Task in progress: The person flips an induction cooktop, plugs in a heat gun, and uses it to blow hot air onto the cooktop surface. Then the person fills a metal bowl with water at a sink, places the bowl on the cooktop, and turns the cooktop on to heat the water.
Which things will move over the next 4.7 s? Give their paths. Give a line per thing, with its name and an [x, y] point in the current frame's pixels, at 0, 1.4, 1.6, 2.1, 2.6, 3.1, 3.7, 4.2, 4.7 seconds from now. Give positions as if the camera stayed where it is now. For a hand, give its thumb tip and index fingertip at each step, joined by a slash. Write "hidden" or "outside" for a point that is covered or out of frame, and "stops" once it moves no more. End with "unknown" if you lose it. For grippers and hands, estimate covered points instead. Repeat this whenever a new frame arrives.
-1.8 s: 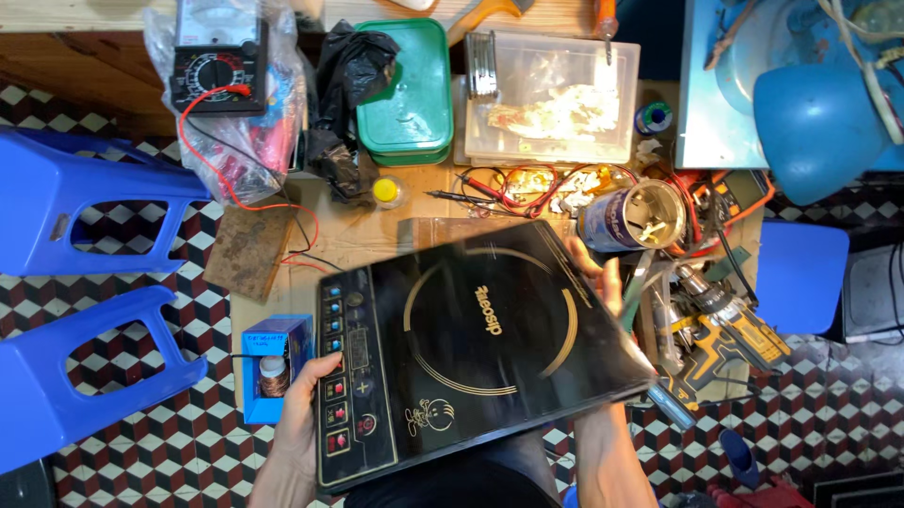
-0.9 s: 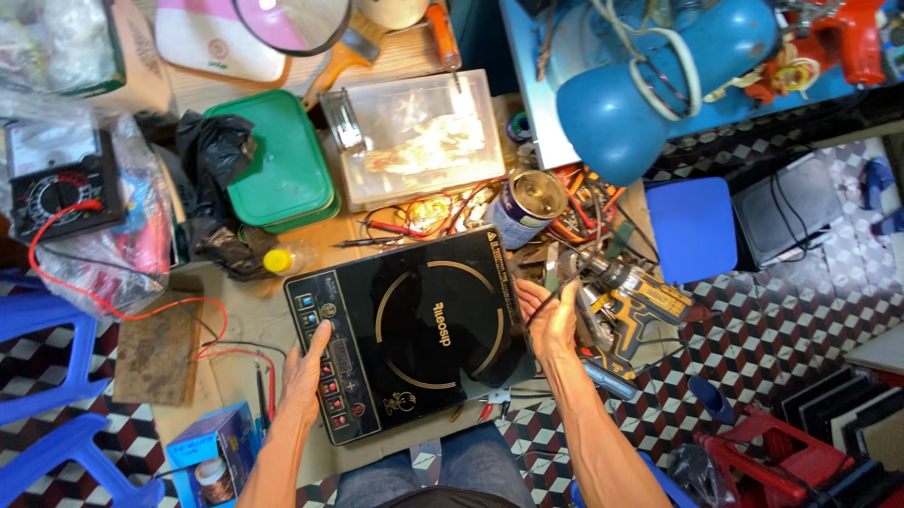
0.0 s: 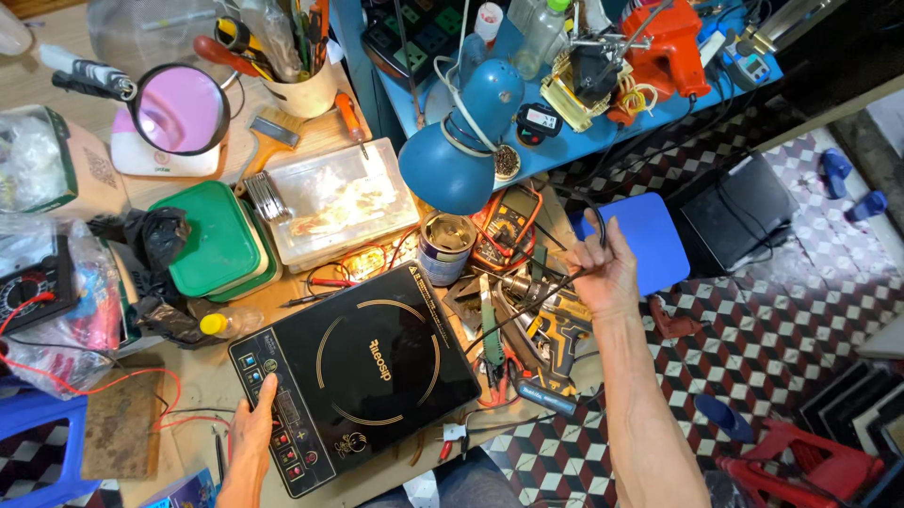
black induction cooktop: [356, 377] [338, 356] stops
black power cord with plug: [565, 282] [763, 241] [742, 233] outside outside [781, 190] [726, 112] [662, 97] [655, 94]
left hand: [271, 377]/[268, 392] [664, 276]/[649, 263] [593, 354]/[590, 347] [565, 408]/[564, 397] [597, 355]/[586, 343] [778, 190]/[743, 185] [669, 103]/[644, 83] [655, 89]/[638, 82] [650, 86]/[633, 75]
right hand: [615, 220]/[591, 218] [820, 200]/[806, 204] [822, 188]/[802, 183] outside unknown

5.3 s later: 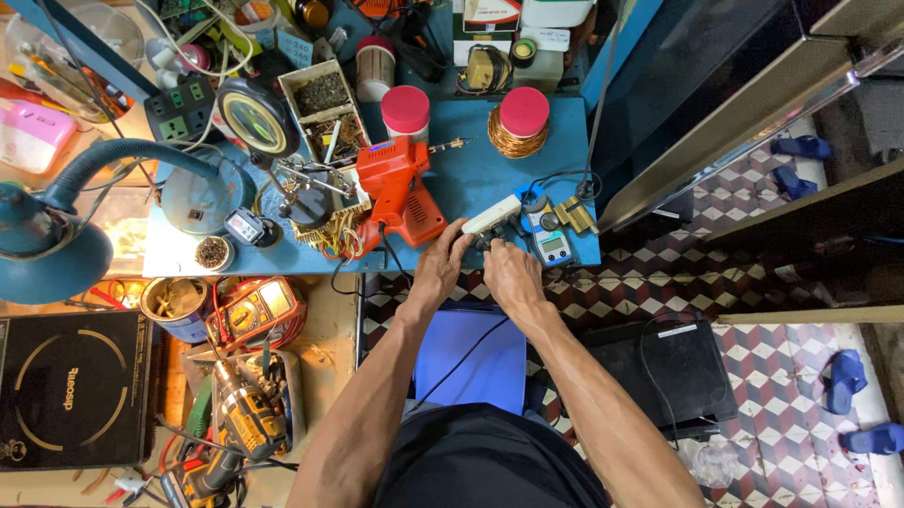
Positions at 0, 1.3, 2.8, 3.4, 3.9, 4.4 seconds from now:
red soldering gun with label: [388, 174] [394, 174] [403, 170] [403, 170] [403, 170] [398, 190]
left hand: [468, 236]/[464, 220] [401, 280]/[411, 276] [407, 319]/[415, 311] [370, 296]/[353, 283] [336, 336]/[344, 347] [388, 340]/[381, 333]
right hand: [486, 253]/[496, 255] [420, 202]/[435, 184] [411, 229]/[411, 199] [413, 226]/[411, 199] [426, 231]/[416, 198] [444, 227]/[430, 197]

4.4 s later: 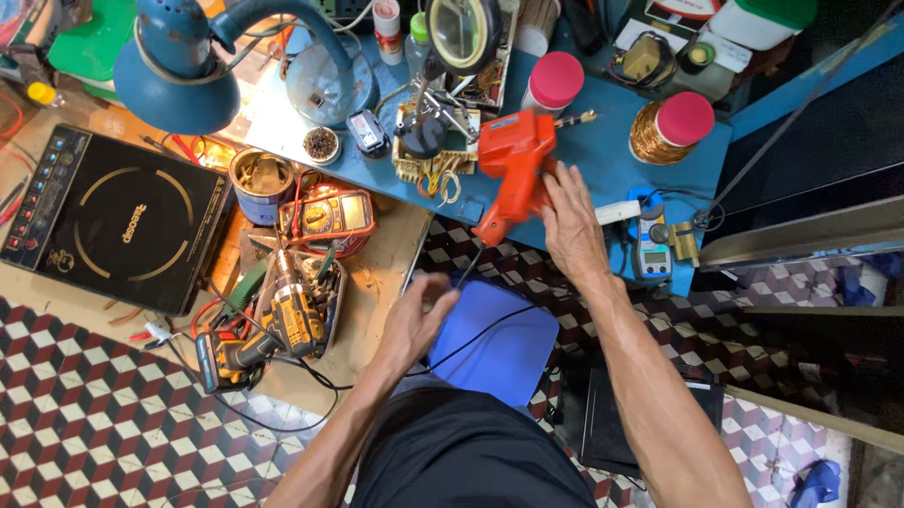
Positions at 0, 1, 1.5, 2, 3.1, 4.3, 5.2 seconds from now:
red soldering gun with label: [514, 155] [489, 179] [486, 187] [487, 184] [488, 190] [544, 177] [528, 171]
orange soldering gun: [538, 195] [554, 194] [552, 193] [555, 186] [564, 205] [584, 333] [544, 320]
left hand: [455, 297]/[448, 288] [486, 225]/[471, 186] [478, 241]/[465, 203] [483, 233]/[467, 199] [479, 243]/[472, 222] [530, 231]/[517, 191] [466, 272]/[457, 251]
right hand: [548, 209]/[548, 175] [561, 219]/[584, 187] [560, 222]/[584, 187] [572, 189]/[598, 160] [527, 219]/[522, 220] [557, 307]/[571, 284] [506, 309]/[518, 281]

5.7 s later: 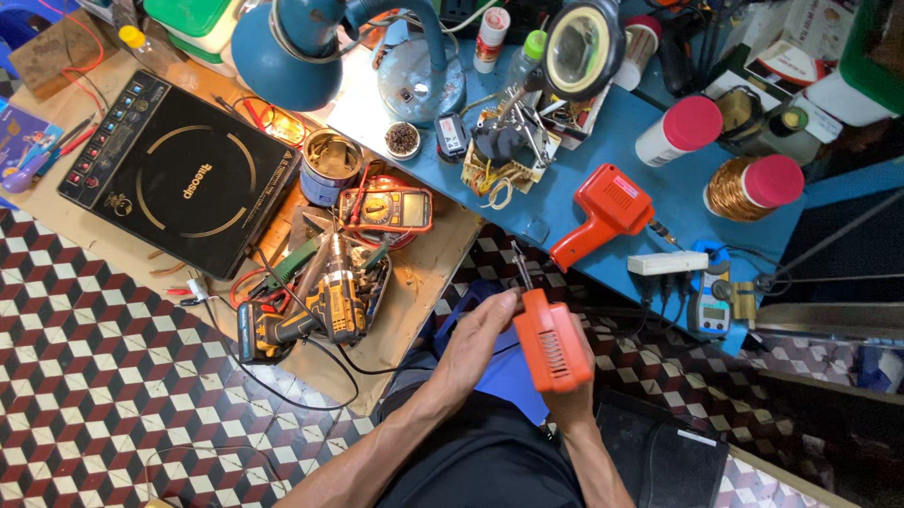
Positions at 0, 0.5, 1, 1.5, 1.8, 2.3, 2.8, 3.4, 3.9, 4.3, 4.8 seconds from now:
orange soldering gun: [551, 343] [512, 353] [488, 344] [489, 344] [488, 344] [482, 347] [470, 344] [465, 343] [469, 345] stops
left hand: [503, 301]/[522, 293] [529, 346]/[506, 320] [492, 354]/[491, 320] [496, 363]/[487, 327] [495, 377]/[480, 322] [486, 358]/[481, 328] [480, 339]/[461, 312] [465, 336]/[456, 309] [469, 337]/[463, 313] [476, 334]/[467, 309] [477, 336]/[468, 311]
right hand: [528, 338]/[536, 320] [537, 344]/[539, 305] [535, 347]/[533, 296] [540, 346]/[535, 299] [535, 349]/[534, 300] [528, 355]/[526, 307] [504, 362]/[510, 313] [498, 367]/[516, 324] [501, 369]/[517, 332] [503, 367]/[520, 329] [502, 369]/[523, 320]

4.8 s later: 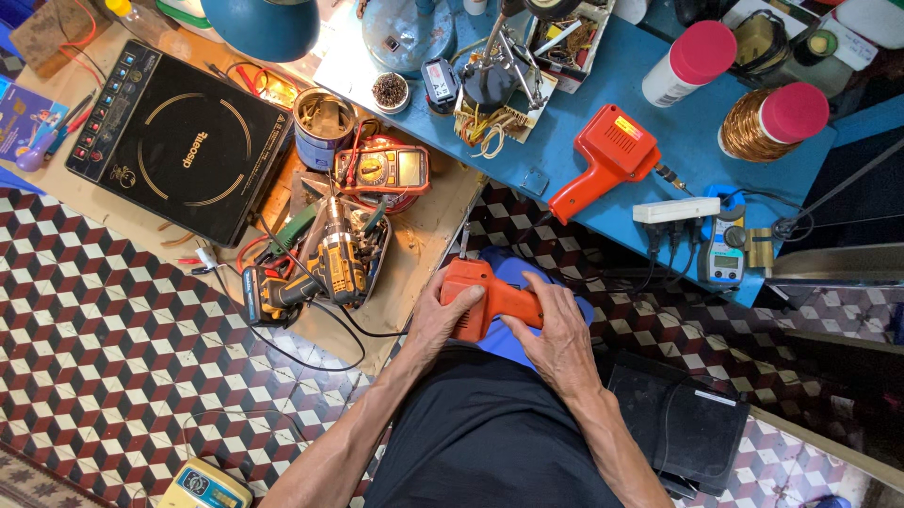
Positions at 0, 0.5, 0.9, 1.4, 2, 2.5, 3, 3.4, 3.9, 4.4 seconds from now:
orange soldering gun: [475, 296] [476, 296] [482, 292] [498, 295] [497, 296] [494, 299] [481, 297] [470, 295] [440, 300] [402, 302]
left hand: [479, 290]/[471, 268] [484, 291]/[470, 266] [501, 295]/[467, 260] [523, 316]/[477, 263] [520, 321]/[480, 263] [516, 324]/[476, 266] [504, 320]/[460, 271] [489, 313]/[445, 274] [413, 282]/[441, 275] [374, 276]/[431, 269]
right hand: [504, 323]/[525, 273] [505, 320]/[524, 274] [512, 319]/[526, 281] [516, 320]/[527, 284] [519, 319]/[527, 275] [513, 321]/[519, 267] [502, 320]/[510, 268] [496, 322]/[506, 271] [470, 320]/[480, 267] [405, 347]/[401, 284]

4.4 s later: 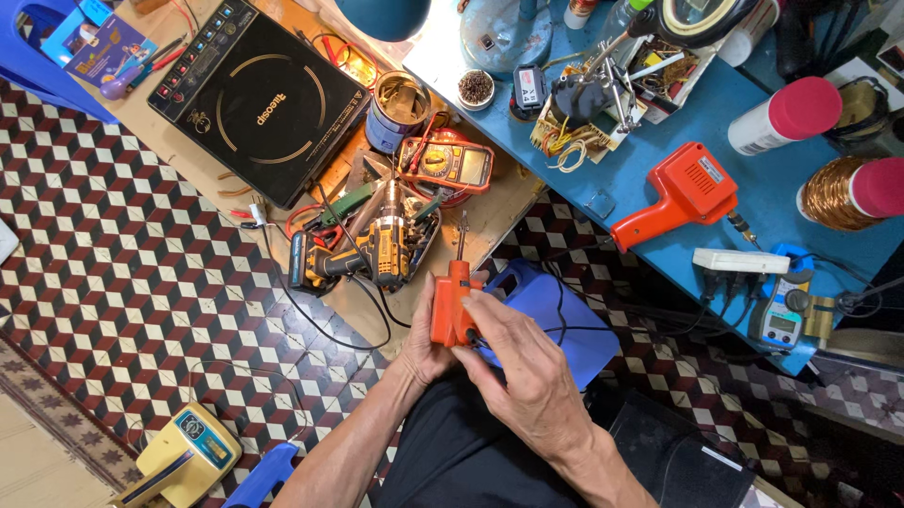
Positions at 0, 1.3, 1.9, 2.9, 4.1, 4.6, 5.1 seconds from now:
red soldering gun with label: [688, 189] [688, 189] [688, 189] [688, 189] [711, 315] outside outside
orange soldering gun: [455, 308] [498, 255] [495, 240] [496, 238] [531, 258] stops
left hand: [426, 274]/[480, 277] [503, 249]/[485, 233] [501, 233]/[488, 232] [517, 274]/[511, 247] [669, 346]/[666, 346] [732, 493]/[697, 496] [618, 465]/[618, 454]
right hand: [459, 356]/[471, 294] [569, 370]/[591, 350] [562, 394]/[580, 383] [579, 395]/[595, 379] [724, 400]/[681, 352] [786, 493]/[739, 397] [829, 502]/[848, 470]

